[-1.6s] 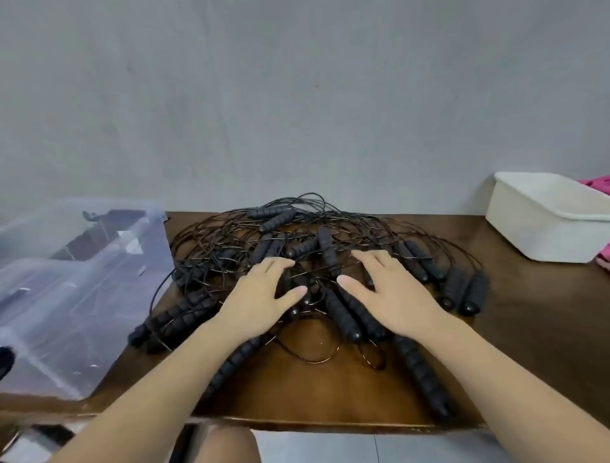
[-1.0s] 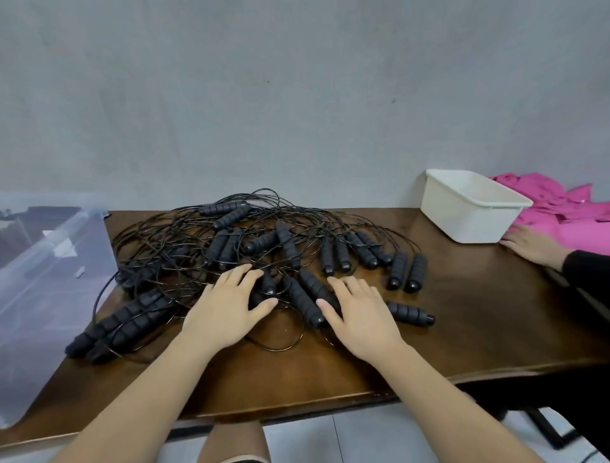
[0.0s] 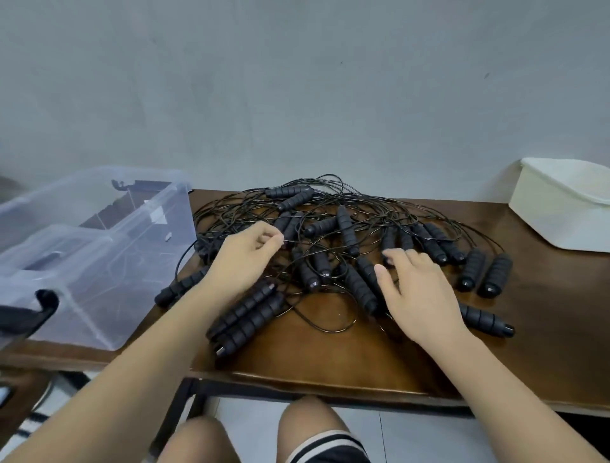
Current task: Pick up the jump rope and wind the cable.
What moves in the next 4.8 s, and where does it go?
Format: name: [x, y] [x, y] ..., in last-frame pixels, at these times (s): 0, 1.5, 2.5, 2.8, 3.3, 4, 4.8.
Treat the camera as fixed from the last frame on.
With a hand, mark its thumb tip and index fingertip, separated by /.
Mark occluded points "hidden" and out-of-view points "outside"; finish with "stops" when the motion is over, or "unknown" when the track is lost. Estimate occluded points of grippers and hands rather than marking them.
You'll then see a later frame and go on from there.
black jump rope with foam handles: [247, 318] [326, 200] [307, 206] [305, 213] [326, 179] [342, 102] [324, 123]
left hand: [280, 236]/[284, 239] [308, 223]/[308, 181] [299, 223]/[292, 216] [297, 224]/[284, 214] [292, 191]/[292, 196] [292, 99]/[308, 111] [324, 155]/[324, 164]
right hand: [382, 267]/[387, 254] [325, 216]/[322, 207] [310, 226]/[326, 191] [306, 231]/[318, 197] [329, 197]/[334, 167] [356, 106]/[343, 112] [334, 126]/[328, 147]

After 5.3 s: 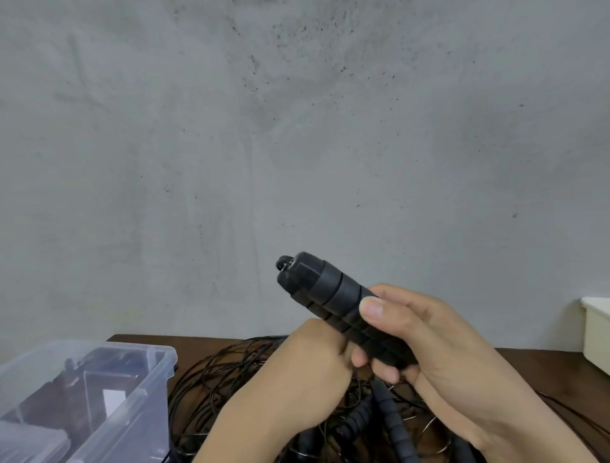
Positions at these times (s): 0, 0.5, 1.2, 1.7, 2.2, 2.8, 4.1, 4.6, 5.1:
black jump rope with foam handles: [343, 307] [379, 306] [359, 383] [366, 396] [380, 304] [382, 314] [392, 302] [392, 371] [368, 358]
right hand: [367, 307]/[342, 321] [386, 304]/[379, 285] [360, 389]/[353, 364] [375, 420]/[361, 359] [393, 315]/[388, 281] [379, 318]/[371, 288] [389, 315]/[389, 275] [392, 375]/[374, 358] [404, 359]/[367, 330]

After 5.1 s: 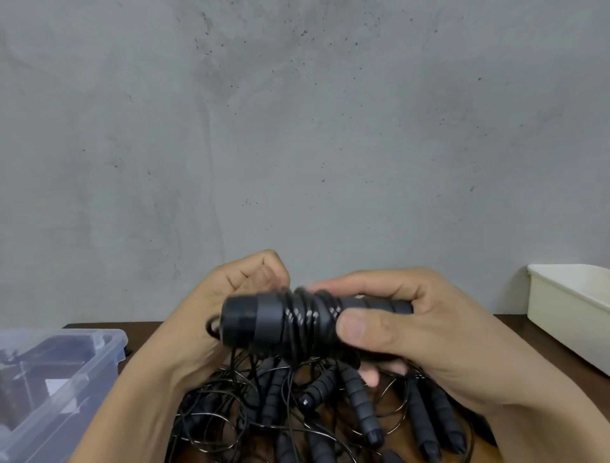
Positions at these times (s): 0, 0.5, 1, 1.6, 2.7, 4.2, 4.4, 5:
black jump rope with foam handles: [313, 323] [340, 246] [330, 276] [315, 335] [330, 290] [338, 272] [332, 305] [298, 370]
left hand: [276, 290]/[276, 303] [311, 268]/[321, 296] [304, 284]/[293, 311] [278, 283]/[265, 293] [312, 293]/[298, 309] [341, 319]/[322, 333] [326, 308]/[314, 321] [289, 298]/[294, 304]
right hand: [337, 316]/[307, 292] [364, 247]/[348, 219] [342, 275]/[335, 250] [337, 303]/[311, 318] [351, 275]/[358, 299] [365, 251]/[372, 284] [335, 279]/[346, 309] [327, 320]/[350, 345]

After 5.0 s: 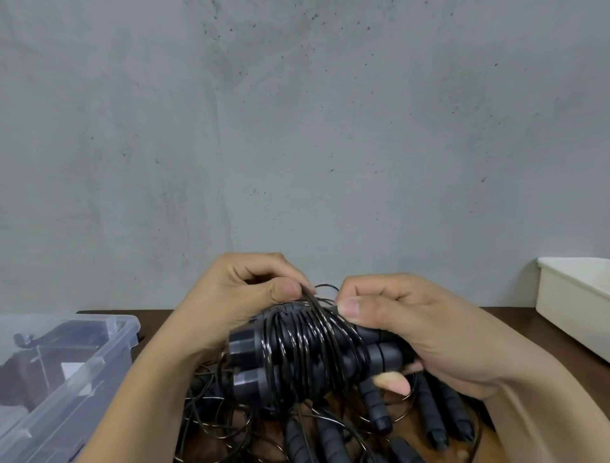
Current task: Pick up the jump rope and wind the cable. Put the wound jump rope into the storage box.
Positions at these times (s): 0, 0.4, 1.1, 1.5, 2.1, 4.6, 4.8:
black jump rope with foam handles: [313, 355] [326, 276] [268, 280] [179, 325] [49, 298] [72, 430] [66, 428]
left hand: [303, 285]/[307, 291] [310, 310]/[310, 328] [277, 270]/[292, 323] [152, 329]/[166, 336] outside outside/[61, 383] [7, 448]/[65, 375]
right hand: [343, 307]/[365, 331] [364, 251]/[369, 287] [310, 286]/[296, 320] [190, 352]/[192, 317] [18, 288]/[35, 293] [59, 338]/[52, 338] [57, 332]/[53, 337]

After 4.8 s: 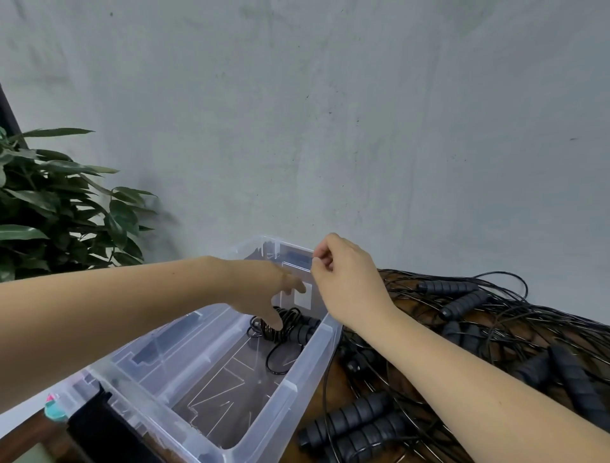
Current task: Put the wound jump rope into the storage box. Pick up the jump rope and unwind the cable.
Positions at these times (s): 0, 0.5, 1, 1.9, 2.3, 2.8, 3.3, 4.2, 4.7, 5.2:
black jump rope with foam handles: [575, 384] [575, 384] [575, 384] [575, 384] [575, 384] [575, 384] [574, 388] outside outside outside
left hand: [280, 328]/[301, 290] [330, 266]/[340, 238] [525, 346]/[523, 295] [405, 428]/[415, 400] outside/[461, 458] [520, 426]/[532, 410] outside/[563, 386] [593, 409]/outside [584, 381]/[561, 389] outside/[600, 429]
right hand: [318, 258]/[316, 261] [375, 261]/[374, 269] [585, 364]/[574, 366] outside outside outside outside outside outside outside

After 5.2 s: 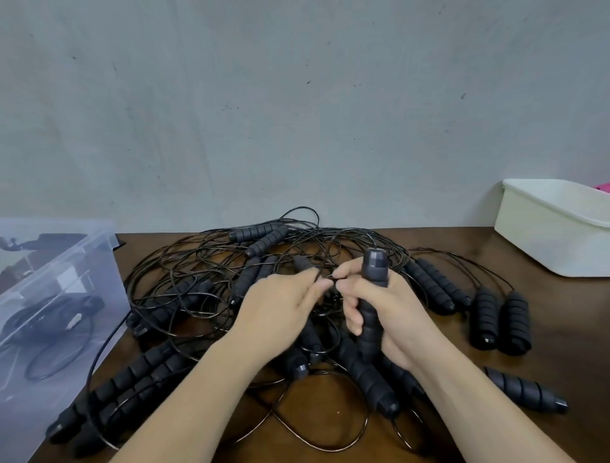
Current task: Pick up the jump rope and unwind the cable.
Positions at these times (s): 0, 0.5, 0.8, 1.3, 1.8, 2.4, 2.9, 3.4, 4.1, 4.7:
black jump rope with foam handles: [372, 301] [390, 292] [416, 278] [371, 301] [375, 289] [380, 294] [372, 299] [396, 289] [377, 300] [411, 282]
left hand: [328, 279]/[312, 295] [338, 292]/[316, 308] [309, 277]/[303, 289] [329, 297]/[330, 302] [364, 309]/[358, 308] [337, 286]/[324, 300] [334, 291]/[341, 286] [327, 276]/[318, 281] [334, 293]/[335, 303] [298, 268]/[293, 278]
right hand: [335, 285]/[336, 282] [361, 265]/[364, 274] [398, 243]/[398, 252] [337, 286]/[339, 287] [343, 284]/[352, 291] [348, 272]/[352, 283] [339, 275]/[345, 291] [369, 256]/[369, 269] [347, 274]/[348, 284] [387, 245]/[389, 254]

